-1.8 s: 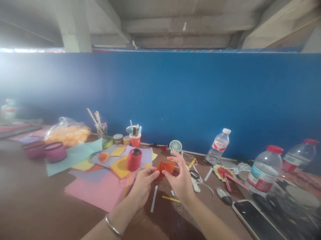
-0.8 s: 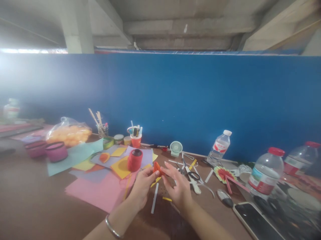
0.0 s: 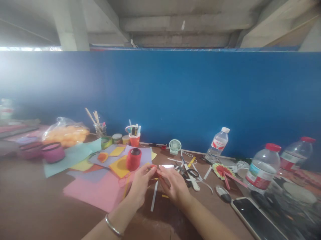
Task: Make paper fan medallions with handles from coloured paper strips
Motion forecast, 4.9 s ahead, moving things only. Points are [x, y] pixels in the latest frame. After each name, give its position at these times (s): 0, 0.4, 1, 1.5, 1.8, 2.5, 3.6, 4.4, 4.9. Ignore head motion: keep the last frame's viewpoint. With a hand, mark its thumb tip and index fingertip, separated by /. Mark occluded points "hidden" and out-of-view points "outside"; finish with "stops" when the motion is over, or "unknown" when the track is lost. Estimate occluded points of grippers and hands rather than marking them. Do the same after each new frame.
orange pleated paper fan: [155, 167] [150, 169] [156, 172] [157, 171] [157, 172] [159, 174] [160, 178] [163, 181] [163, 181]
left hand: [156, 168]/[158, 168] [155, 168]/[154, 167] [157, 170]/[157, 170] [159, 171]/[158, 171] [159, 171]/[158, 171] [159, 172]/[158, 171] [160, 178]/[160, 174] stops
right hand: [163, 179]/[160, 166] [170, 165]/[171, 160] [159, 172]/[160, 173] [160, 171]/[161, 172] [160, 172]/[164, 165] [161, 171]/[165, 168] [161, 173]/[164, 171] [160, 174]/[165, 175] [160, 173]/[164, 175]

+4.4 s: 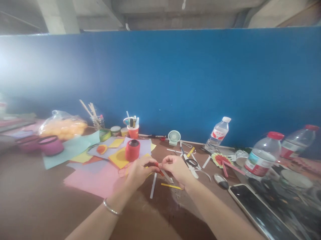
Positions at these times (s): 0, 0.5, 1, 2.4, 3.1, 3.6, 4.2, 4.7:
orange pleated paper fan: [161, 171] [161, 171] [161, 170] [160, 169] [158, 165] [157, 160] [154, 159] [157, 163]
left hand: [158, 168]/[158, 167] [159, 167]/[158, 166] [158, 164]/[158, 163] [158, 162]/[157, 161] [156, 159]/[156, 158] [156, 159]/[155, 156] [152, 157]/[153, 158] [159, 165]/[156, 163]
right hand: [158, 164]/[163, 165] [158, 164]/[162, 165] [158, 163]/[163, 168] [160, 167]/[163, 167] [159, 165]/[162, 168] [159, 165]/[161, 168] [159, 165]/[157, 157] [161, 165]/[158, 161]

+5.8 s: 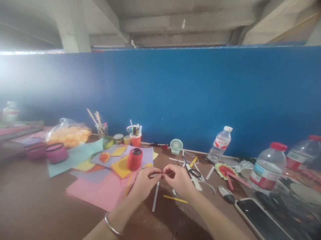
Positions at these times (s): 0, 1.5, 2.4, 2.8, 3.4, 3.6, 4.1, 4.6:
orange pleated paper fan: [159, 175] [154, 175] [160, 174] [161, 175] [163, 178] [165, 178] [160, 172] [160, 173]
left hand: [161, 175]/[163, 175] [157, 171]/[156, 170] [164, 176]/[157, 172] [164, 177]/[160, 175] [165, 180]/[161, 177] [164, 182]/[162, 177] [160, 172]/[161, 172] [158, 173]/[160, 174]
right hand: [165, 174]/[163, 176] [167, 174]/[165, 178] [170, 184]/[169, 182] [172, 177]/[170, 174] [172, 186]/[175, 179] [168, 170]/[168, 175] [165, 171]/[164, 173] [166, 173]/[162, 175]

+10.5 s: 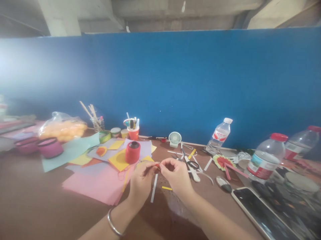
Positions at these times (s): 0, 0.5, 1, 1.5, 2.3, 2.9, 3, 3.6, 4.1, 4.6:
orange pleated paper fan: [156, 166] [155, 164] [152, 160] [154, 160] [156, 163] stops
left hand: [155, 167]/[157, 165] [156, 165]/[157, 162] [146, 157]/[149, 156] [148, 158]/[149, 157] [152, 161]/[152, 159] [154, 164]/[156, 162] [154, 164]/[156, 163] [154, 164]/[156, 164] [155, 165]/[156, 165] [152, 163]/[153, 161]
right hand: [161, 166]/[160, 169] [162, 164]/[162, 167] [168, 160]/[168, 164] [170, 160]/[168, 163] [163, 170]/[159, 164] [163, 166]/[157, 163] [163, 166]/[157, 163] [162, 168]/[159, 165] [164, 178]/[159, 166] [169, 166]/[163, 162]

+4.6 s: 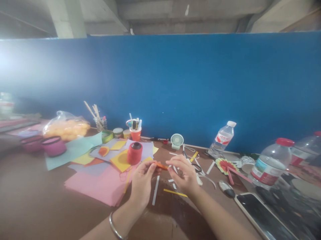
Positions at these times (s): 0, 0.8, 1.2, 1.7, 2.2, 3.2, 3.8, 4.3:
left hand: [155, 164]/[155, 163] [157, 166]/[158, 165] [155, 164]/[155, 163] [155, 164]/[155, 163] [155, 163]/[156, 163] [161, 168]/[157, 159] [159, 169]/[159, 170] [161, 170]/[159, 168]
right hand: [172, 168]/[166, 164] [173, 172]/[162, 169] [170, 170]/[165, 165] [171, 171]/[164, 169] [171, 170]/[168, 167] [169, 167]/[168, 165] [165, 170]/[164, 161] [166, 166]/[165, 168]

